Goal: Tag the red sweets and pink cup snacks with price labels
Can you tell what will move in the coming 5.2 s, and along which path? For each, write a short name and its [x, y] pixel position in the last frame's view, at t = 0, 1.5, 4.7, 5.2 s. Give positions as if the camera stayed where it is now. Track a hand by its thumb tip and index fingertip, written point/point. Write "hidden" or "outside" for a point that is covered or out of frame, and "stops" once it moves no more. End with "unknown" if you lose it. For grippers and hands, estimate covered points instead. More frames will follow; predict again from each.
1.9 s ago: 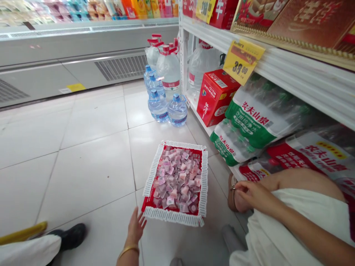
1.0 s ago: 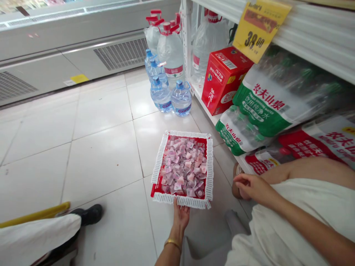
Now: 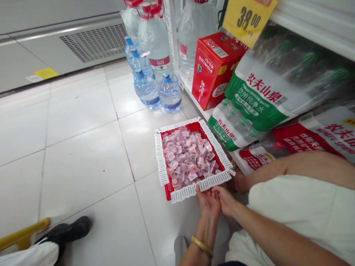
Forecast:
left hand: [197, 186]/[203, 184] [144, 151]/[147, 151] unknown
right hand: [211, 190]/[214, 189] [218, 178]/[217, 178] unknown

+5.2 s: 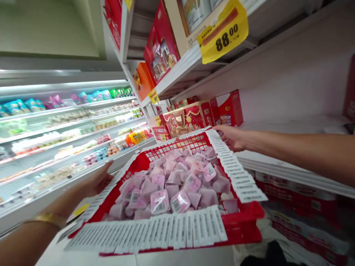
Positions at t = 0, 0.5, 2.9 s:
red plastic basket of pink cup snacks: [175, 192] [231, 177] hidden
left hand: [115, 164]/[121, 177] [152, 144]/[161, 161] unknown
right hand: [211, 130]/[213, 141] [288, 96]/[281, 112] outside

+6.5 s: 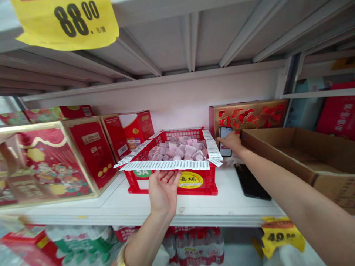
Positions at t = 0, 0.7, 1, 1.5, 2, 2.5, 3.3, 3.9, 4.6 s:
pink jelly cup: hidden hidden hidden hidden hidden hidden hidden [195, 163] [213, 193]
white price label strip: hidden hidden hidden hidden hidden hidden [217, 161] [216, 160] [235, 167]
left hand: [159, 172]/[164, 170] [161, 178]/[165, 179] [176, 188]/[178, 199] [192, 201]/[196, 201] [196, 191]/[194, 186] [193, 196]/[194, 197] [191, 157]/[191, 153] [200, 165]/[198, 156] [216, 201]/[210, 184]
right hand: [216, 140]/[229, 135] [216, 137]/[233, 130] [216, 122]/[220, 119] [230, 180]/[228, 178] [220, 210]/[214, 205] [222, 206]/[217, 208] [232, 166]/[229, 167] [220, 160]/[219, 161] [241, 171]/[236, 167]

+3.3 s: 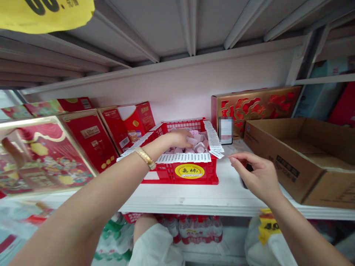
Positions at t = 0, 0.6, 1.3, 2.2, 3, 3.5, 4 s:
pink jelly cup: hidden [193, 158] [211, 188] [221, 199] [224, 203] stops
white price label strip: [217, 154] [216, 154] [235, 163] [224, 191] [225, 196] stops
left hand: [191, 149]/[191, 146] [198, 161]/[197, 150] [213, 197]/[209, 178] [221, 211]/[218, 184] [224, 215]/[224, 192] [222, 212]/[217, 189] [223, 215]/[220, 193]
right hand: [232, 160]/[229, 161] [220, 154]/[220, 154] [241, 167]/[237, 162] [230, 190]/[228, 192] [226, 193]/[224, 182] [234, 193]/[229, 181] [231, 194]/[230, 180]

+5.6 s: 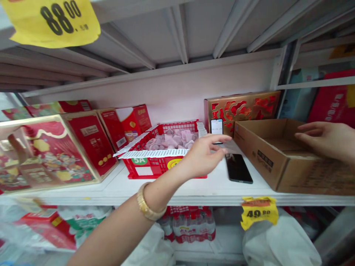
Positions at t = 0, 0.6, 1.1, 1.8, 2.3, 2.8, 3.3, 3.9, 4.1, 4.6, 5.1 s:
pink jelly cup: hidden hidden [174, 128] [192, 173] [197, 183] [196, 182] [196, 178] [198, 182] [199, 183] [200, 184] [217, 184]
white price label strip: hidden hidden hidden [199, 149] [202, 149] [203, 146] [196, 174] [198, 176] [200, 176] [201, 176] [219, 177]
left hand: [222, 149]/[232, 138] [168, 145]/[166, 147] [169, 130]/[170, 133] [193, 170]/[194, 160] [200, 184]/[198, 173] [198, 181]/[197, 172] [200, 178]/[200, 171] [197, 177]/[202, 174] [197, 177]/[203, 173] [199, 178]/[203, 172] [214, 178]/[217, 172]

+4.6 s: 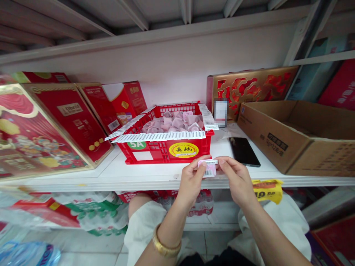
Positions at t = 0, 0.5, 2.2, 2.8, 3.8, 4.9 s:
pink jelly cup: [207, 168] [230, 170] hidden hidden hidden hidden
pink jelly cup: hidden hidden hidden [194, 134] [198, 165] [204, 190]
white price label strip: [210, 161] [235, 162] hidden hidden hidden hidden
white price label strip: hidden hidden hidden hidden [205, 133] [209, 181]
left hand: [207, 162]/[210, 156] [229, 162]/[230, 156] [174, 131]/[177, 129] [189, 127]/[198, 132] [192, 159]/[197, 157] [205, 173]/[213, 181]
right hand: [217, 161]/[214, 165] [236, 162]/[237, 164] [196, 132]/[191, 128] [198, 143]/[196, 133] [207, 136]/[204, 138] [220, 182]/[215, 187]

